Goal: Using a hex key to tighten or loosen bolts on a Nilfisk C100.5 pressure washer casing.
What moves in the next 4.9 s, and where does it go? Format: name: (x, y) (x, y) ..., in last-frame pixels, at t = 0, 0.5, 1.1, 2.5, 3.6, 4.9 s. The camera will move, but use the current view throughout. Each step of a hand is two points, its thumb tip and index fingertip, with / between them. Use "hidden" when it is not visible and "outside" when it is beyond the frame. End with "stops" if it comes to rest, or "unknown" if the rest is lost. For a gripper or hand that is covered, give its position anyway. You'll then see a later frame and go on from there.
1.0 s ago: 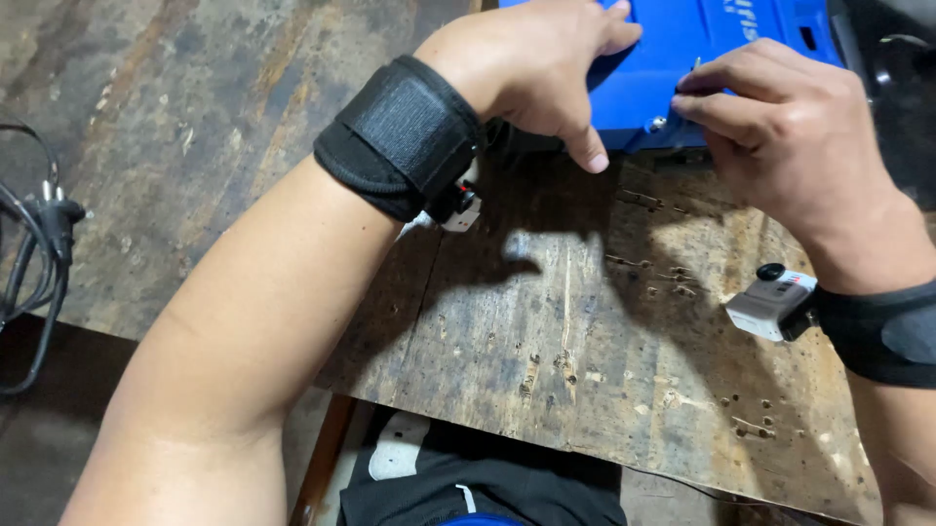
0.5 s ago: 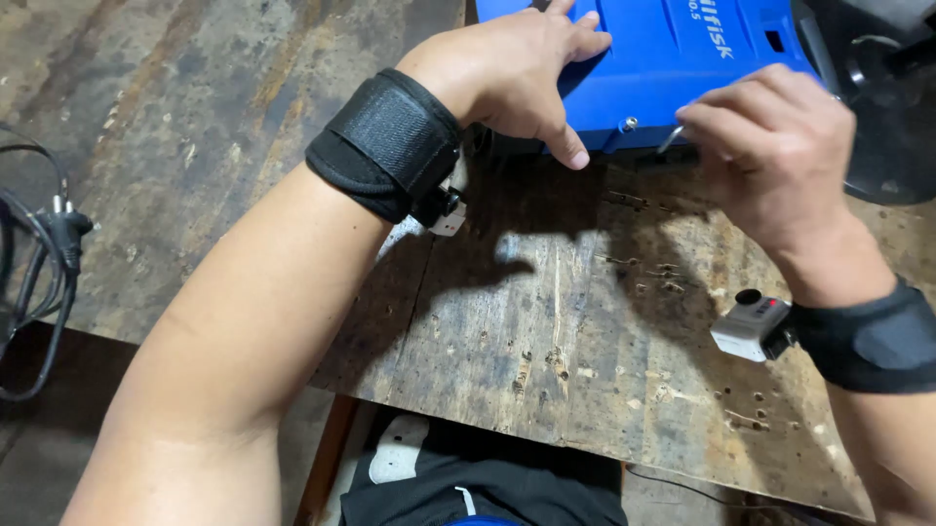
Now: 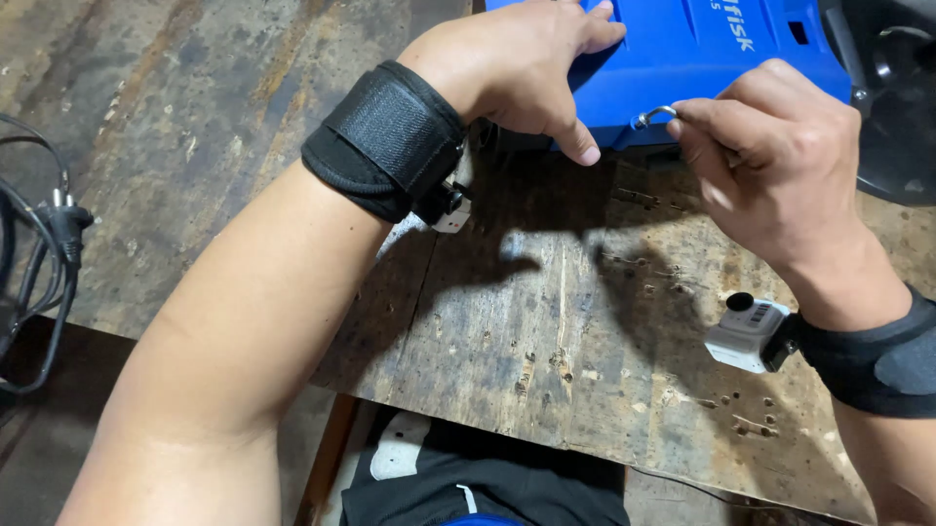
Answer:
silver L-shaped hex key: (667, 111) (663, 113) (670, 108) (629, 153) (648, 57) (676, 108)
left hand: (582, 160)/(609, 21) (597, 131)/(597, 54) (594, 150)/(603, 57) (658, 138)/(621, 57) (660, 136)/(631, 65) (620, 122)/(630, 43)
right hand: (677, 121)/(689, 119) (673, 127)/(690, 143) (682, 114)/(672, 91) (659, 117)/(669, 101) (660, 106)/(661, 89) (709, 121)/(666, 93)

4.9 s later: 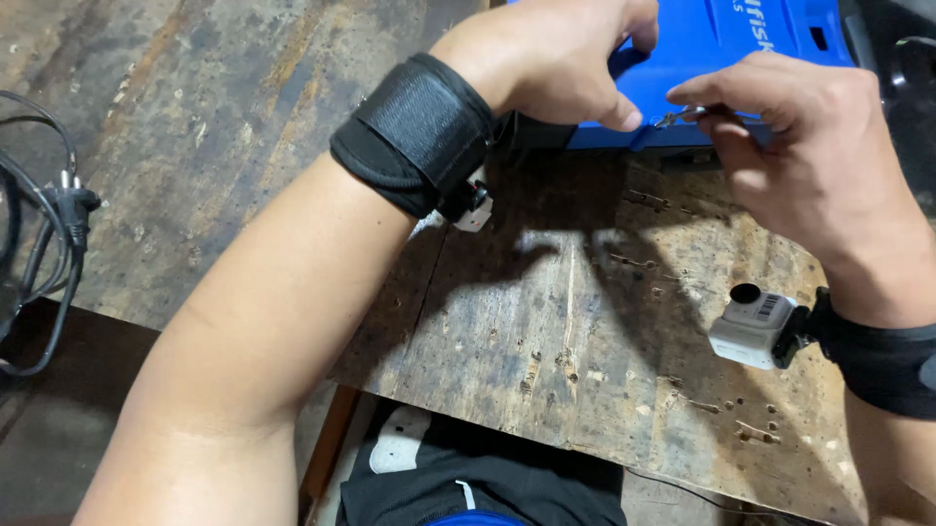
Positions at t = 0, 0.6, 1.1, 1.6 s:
silver L-shaped hex key: (693, 111) (823, 134) (885, 123) (876, 112)
small silver screw: (663, 123) (672, 127) (614, 161) hidden
left hand: (636, 125)/(648, 46) (643, 125)/(669, 109) (624, 125)/(595, 111) (576, 181)/(558, 156)
right hand: (726, 124)/(683, 95) (832, 142)/(826, 117) (891, 147)/(878, 125) (901, 156)/(866, 152)

